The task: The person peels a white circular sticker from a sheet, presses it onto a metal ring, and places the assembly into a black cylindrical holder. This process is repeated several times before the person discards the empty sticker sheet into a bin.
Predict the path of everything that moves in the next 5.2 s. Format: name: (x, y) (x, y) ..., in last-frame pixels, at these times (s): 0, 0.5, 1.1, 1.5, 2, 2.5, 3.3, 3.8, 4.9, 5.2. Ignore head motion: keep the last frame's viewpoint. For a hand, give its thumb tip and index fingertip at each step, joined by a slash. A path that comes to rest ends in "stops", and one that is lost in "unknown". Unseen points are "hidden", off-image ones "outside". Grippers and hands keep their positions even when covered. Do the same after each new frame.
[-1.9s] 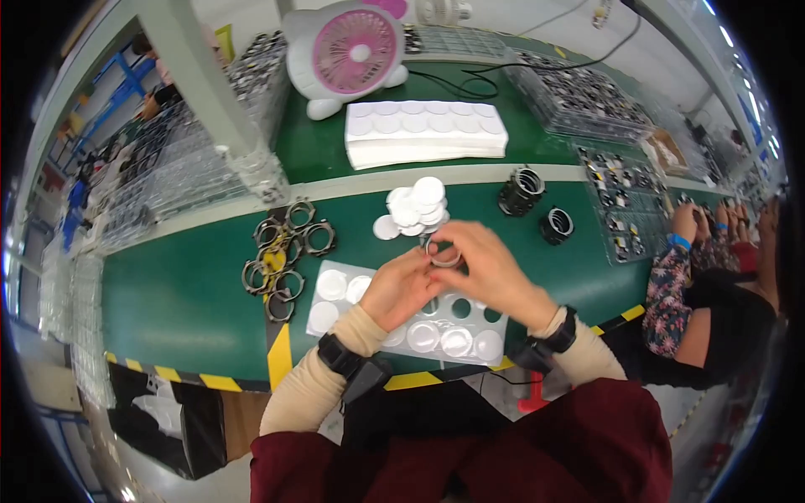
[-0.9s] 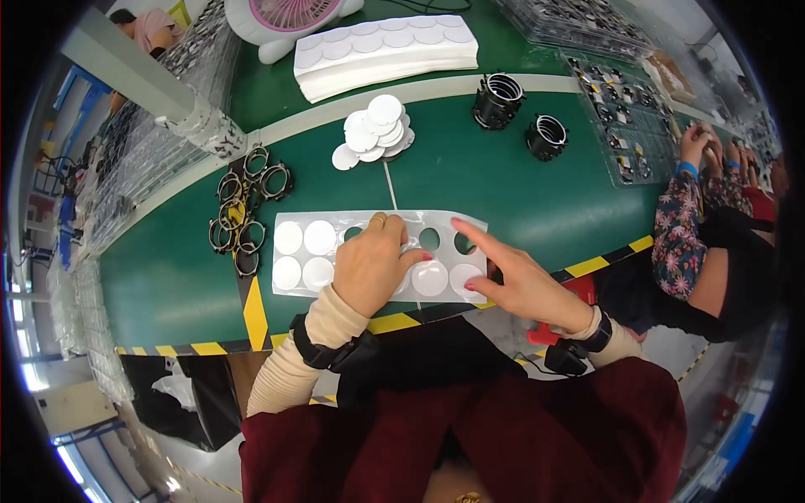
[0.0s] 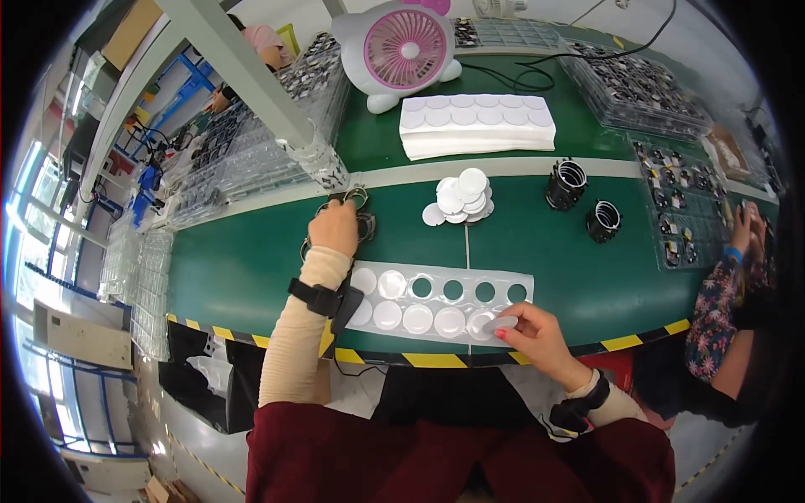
metal ring: (362, 226) (327, 205) (454, 221) (452, 229) (459, 234) (462, 236) (453, 230) (448, 216) hidden hidden
white round sticker: (501, 324) (498, 325) (473, 198) (450, 223) (454, 229) (457, 233) (451, 229) (469, 172) (472, 181) (472, 181)
left hand: (352, 222)/(348, 216) (316, 204)/(321, 199) (435, 210)/(461, 203) (428, 206)/(456, 205) (434, 210)/(461, 213) (436, 214)/(463, 217) (427, 207)/(459, 210) (429, 211)/(435, 218) (466, 256)/(473, 265) (432, 308)/(422, 300)
right hand: (500, 334)/(496, 321) (493, 330)/(500, 318) (482, 200)/(477, 195) (457, 228)/(460, 217) (459, 233)/(467, 215) (449, 231)/(454, 216) (457, 240)/(455, 209) (485, 181)/(491, 166) (520, 227)/(521, 203) (540, 199)/(544, 179)

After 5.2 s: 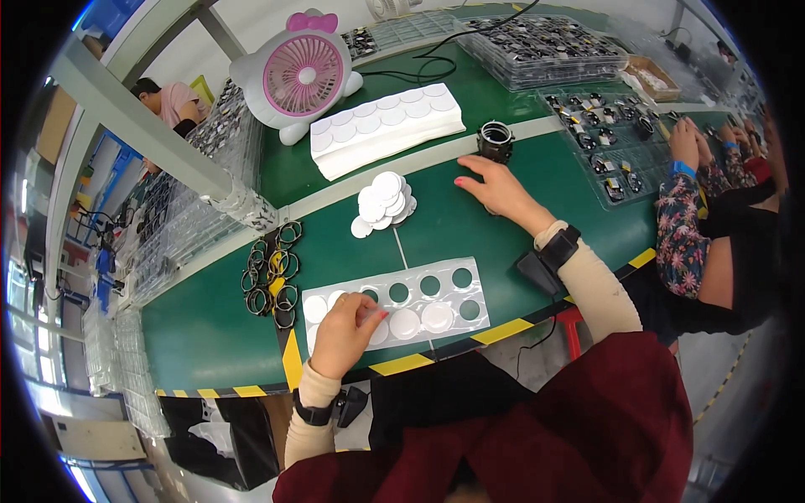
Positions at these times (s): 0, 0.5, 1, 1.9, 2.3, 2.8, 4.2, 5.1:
metal ring: (289, 234) (289, 234) (289, 234) (347, 231) (374, 234) (383, 246) stops
white round sticker: (436, 317) (436, 317) (466, 284) (396, 219) (383, 229) (383, 245) (381, 246) (396, 184)
left hand: (384, 316)/(373, 311) (408, 306)/(385, 298) (405, 302)/(385, 296) (340, 232)/(346, 227) (353, 222)/(379, 214) (357, 231)/(381, 226) (352, 231)/(377, 225) (360, 232)/(368, 246)
right hand: (461, 182)/(461, 161) (460, 294)/(449, 264) (473, 277)/(458, 275) (399, 215)/(397, 216) (386, 230)/(386, 225) (380, 242)/(389, 224) (381, 242)/(372, 224) (401, 185)/(401, 168)

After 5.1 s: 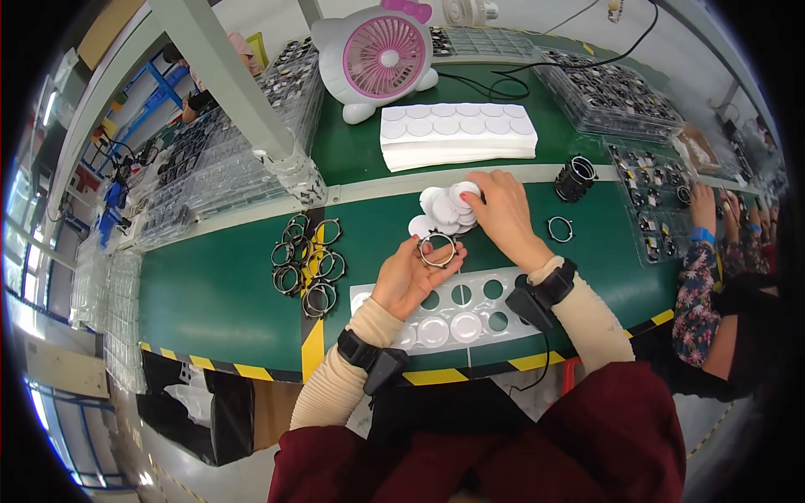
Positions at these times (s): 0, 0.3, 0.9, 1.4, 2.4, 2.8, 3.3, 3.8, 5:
metal ring: (436, 249) (490, 256) (560, 230) stops
left hand: (416, 234)/(424, 251) (441, 250)/(467, 263) (407, 232)/(420, 225) (455, 257)/(449, 183) (447, 243)/(446, 182) (444, 231)/(455, 181) (447, 234)/(463, 183) (455, 228)/(464, 187) (454, 222)/(465, 183)
right hand: (469, 197)/(474, 181) (490, 272)/(494, 241) (538, 245)/(541, 207) (491, 184)/(471, 192) (540, 172)/(552, 151) (544, 209)/(548, 192) (487, 240)/(474, 226) (483, 244)/(470, 218) (466, 241)/(454, 220)

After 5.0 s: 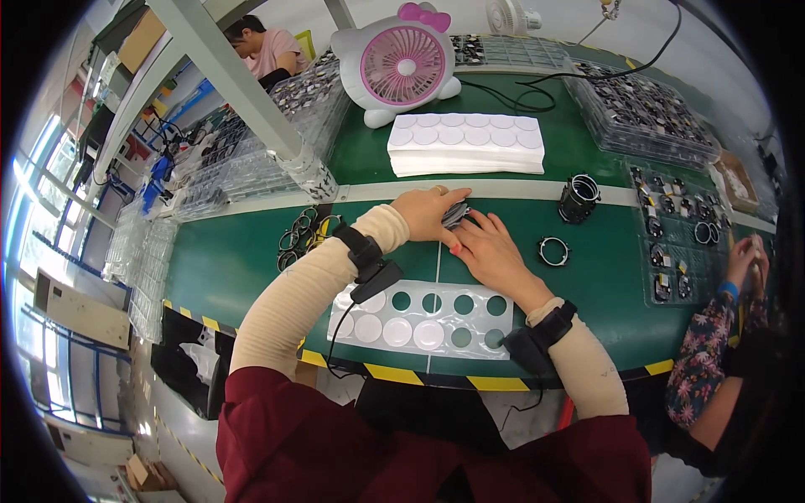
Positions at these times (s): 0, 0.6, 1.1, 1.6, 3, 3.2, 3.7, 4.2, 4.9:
pile of white backing discs: (454, 214) (418, 186) (408, 176) (419, 216) (420, 214) (420, 212) (419, 200) (387, 177) (370, 209)
white backing disc: (410, 233) (410, 233) (410, 233) (410, 233) (410, 233) (410, 233) (410, 233) (410, 230) (348, 215)
left hand: (451, 228)/(468, 191) (424, 195)/(422, 159) (398, 206)/(419, 176) (415, 234)/(432, 199) (420, 248)/(432, 191) (421, 246)/(428, 194) (416, 227)/(428, 187) (394, 194)/(389, 161) (351, 211)/(370, 195)

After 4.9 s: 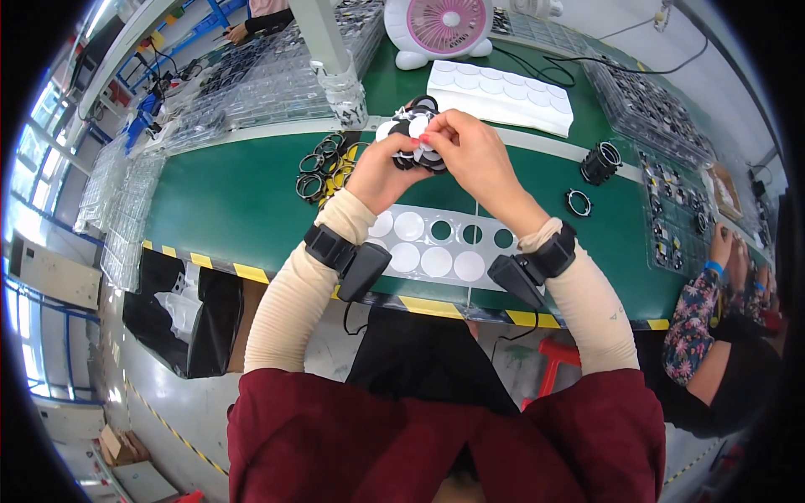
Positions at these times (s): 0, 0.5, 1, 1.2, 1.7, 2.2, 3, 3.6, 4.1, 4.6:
pile of white backing discs: (413, 138) (329, 170) (103, 311) (184, 299) hidden hidden hidden hidden hidden hidden
metal ring: (609, 155) (609, 155) (609, 155) (609, 155) (609, 155) (609, 155) (609, 155) (608, 155) (540, 165) (494, 192)
left hand: (407, 131)/(423, 120) (319, 168)/(326, 148) (110, 293)/(93, 322) (180, 308)/(152, 312) (173, 310)/(175, 313) (177, 313)/(160, 320) (378, 281)/(380, 257) (381, 256)/(370, 221) (451, 178)/(492, 196) (469, 176)/(498, 188)
right hand: (426, 136)/(431, 131) (411, 189)/(409, 167) (548, 300)/(545, 295) (552, 292)/(549, 286) (537, 286)/(542, 282) (537, 284)/(540, 279) (595, 252)/(605, 241) (593, 165)/(621, 141) (536, 189)/(557, 142) (488, 192)/(487, 175)

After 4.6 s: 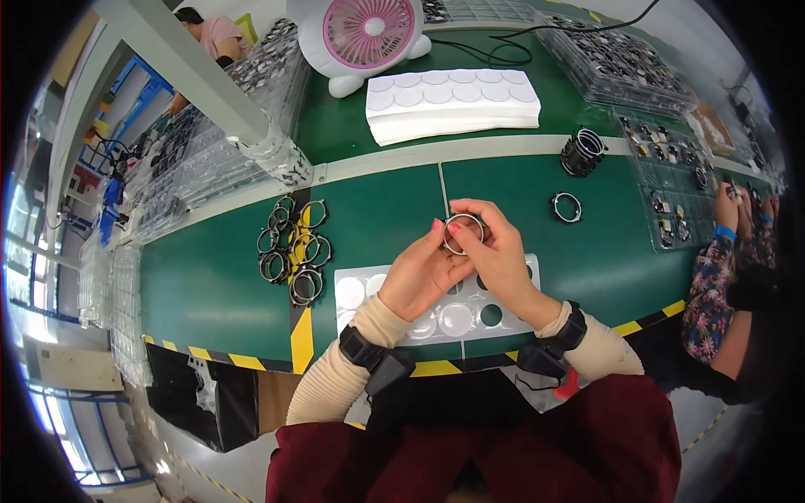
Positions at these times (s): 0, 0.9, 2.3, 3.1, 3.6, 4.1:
metal ring: (463, 234) (463, 241) (500, 233) (613, 183) (611, 193) (611, 193)
right hand: (457, 230)/(452, 210) (472, 229)/(455, 217) (483, 256)/(491, 208) (594, 199)/(612, 159) (493, 289)/(495, 242) (493, 292)/(462, 245)

